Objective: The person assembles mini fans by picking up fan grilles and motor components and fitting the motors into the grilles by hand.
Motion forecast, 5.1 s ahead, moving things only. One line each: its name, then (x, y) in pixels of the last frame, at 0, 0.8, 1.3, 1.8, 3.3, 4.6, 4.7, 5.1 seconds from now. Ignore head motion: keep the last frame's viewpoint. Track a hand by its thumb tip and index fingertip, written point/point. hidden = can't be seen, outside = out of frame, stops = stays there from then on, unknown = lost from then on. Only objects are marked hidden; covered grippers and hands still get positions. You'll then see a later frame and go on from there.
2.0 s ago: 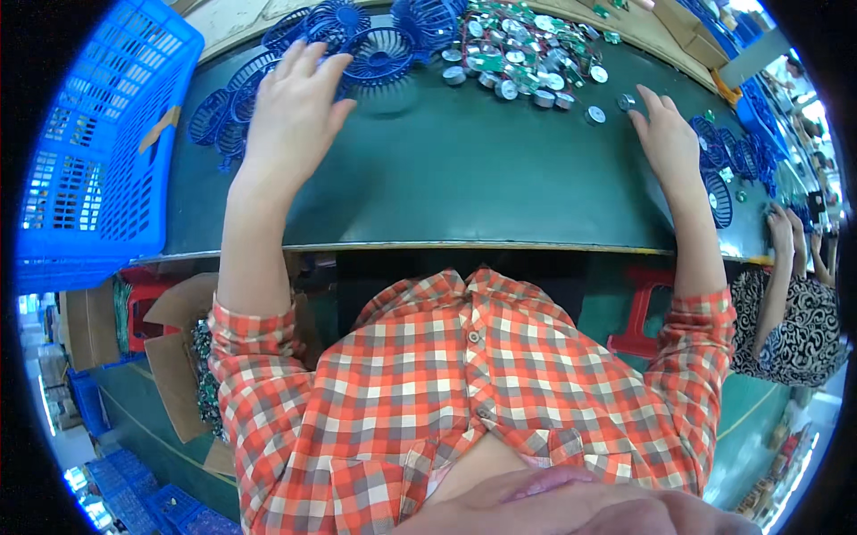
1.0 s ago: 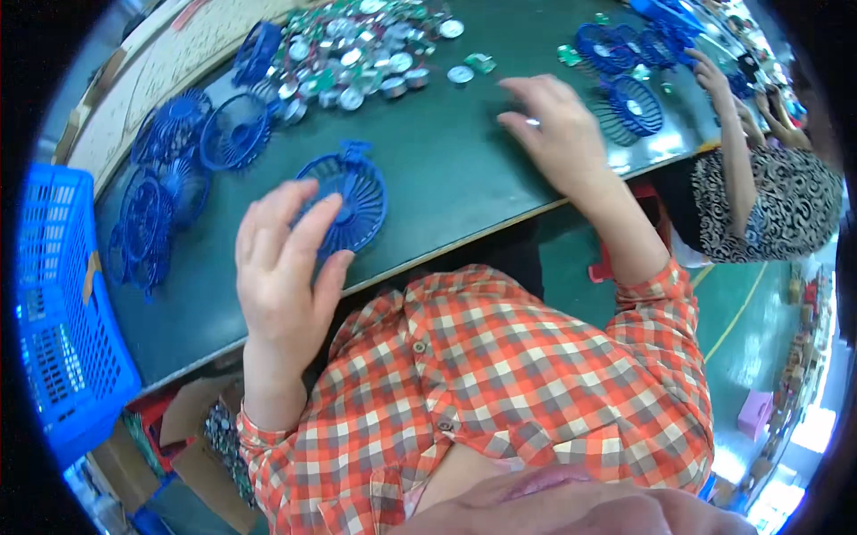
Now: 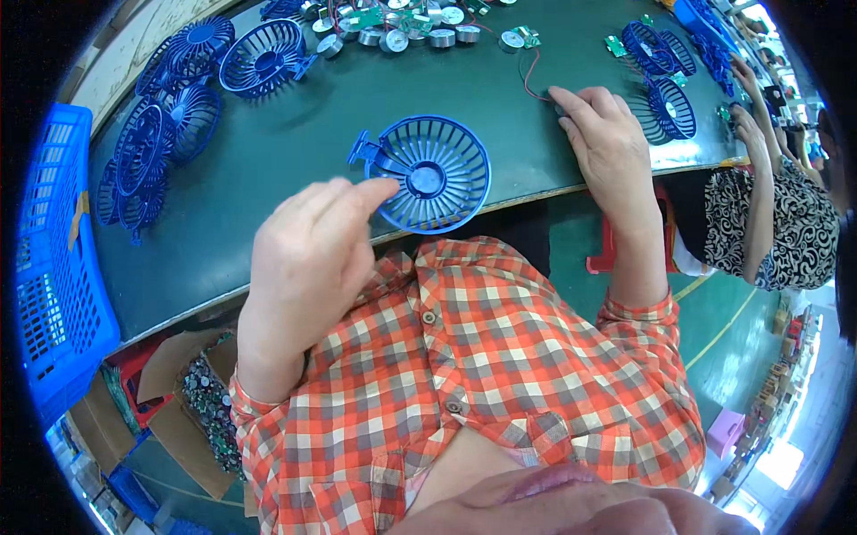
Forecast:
blue round fan grille: (427, 174) (474, 171) (472, 171) (480, 161) (648, 85) stops
silver motor with wired circuit board: (560, 110) (475, 171) (466, 171) (469, 163) (637, 92) stops
left hand: (357, 230)/(382, 188) (409, 209)/(424, 177) (403, 208)/(417, 179) (401, 205)/(419, 174) unknown
right hand: (568, 118)/(562, 89) (484, 190)/(467, 157) (468, 199)/(451, 148) (485, 226)/(462, 179) unknown

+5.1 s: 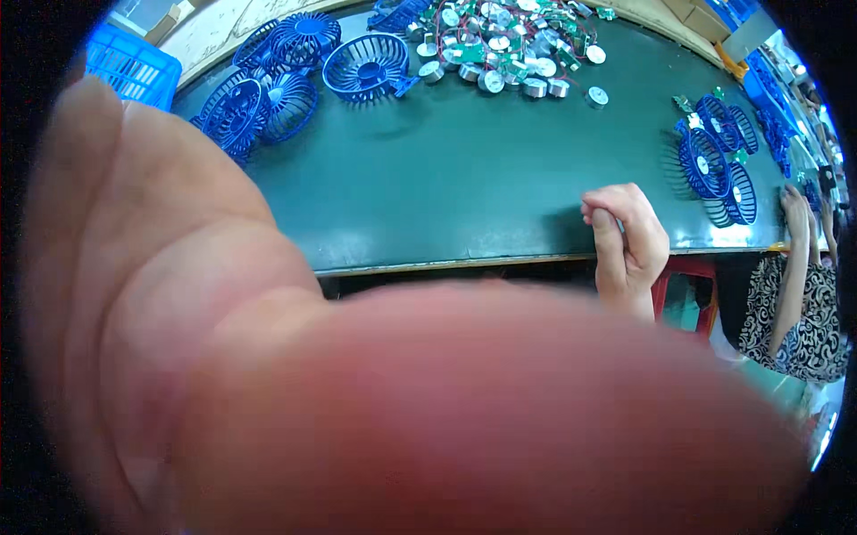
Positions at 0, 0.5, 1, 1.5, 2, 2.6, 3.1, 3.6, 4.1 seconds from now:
blue round fan grille: (399, 12) outside (495, 75) (492, 157) (520, 190) (519, 192) (521, 192) (524, 202) (532, 219)
silver motor with wired circuit board: (596, 55) (596, 55) (596, 55) (596, 55) (613, 72) (631, 91) (638, 49) (633, 92) (626, 88)
left hand: (131, 126)/(130, 31) (413, 11)/outside (470, 126)/(463, 113) (453, 201)/(464, 159) (469, 227)/(482, 184) (463, 221)/(473, 196) (460, 218)/(472, 198) (464, 220)/(474, 200) (469, 235)/(477, 218)
right hand: (588, 207)/(585, 197) (581, 215)/(580, 205) (577, 212)/(578, 205) (601, 178)/(594, 172) (586, 31)/(590, 17) (611, 35)/(608, 40) (667, 21)/(655, 19) (640, 28)/(637, 30) (676, 52)/(668, 51)

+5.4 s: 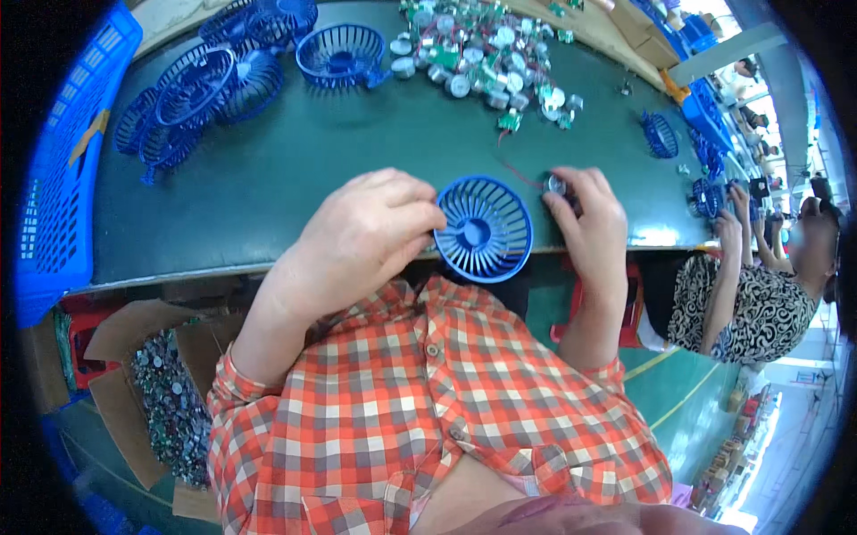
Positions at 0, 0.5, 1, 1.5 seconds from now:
blue round fan grille: (482, 229) (482, 225) (476, 218) (566, 172)
silver motor with wired circuit board: (556, 186) (486, 223) (475, 219) hidden
left hand: (417, 242)/(433, 224) (420, 235)/(434, 218) (416, 231)/(430, 214) (367, 141)/(393, 86)
right hand: (553, 196)/(561, 172) (483, 243)/(485, 212) (467, 261)/(479, 200) (550, 213)/(564, 175)

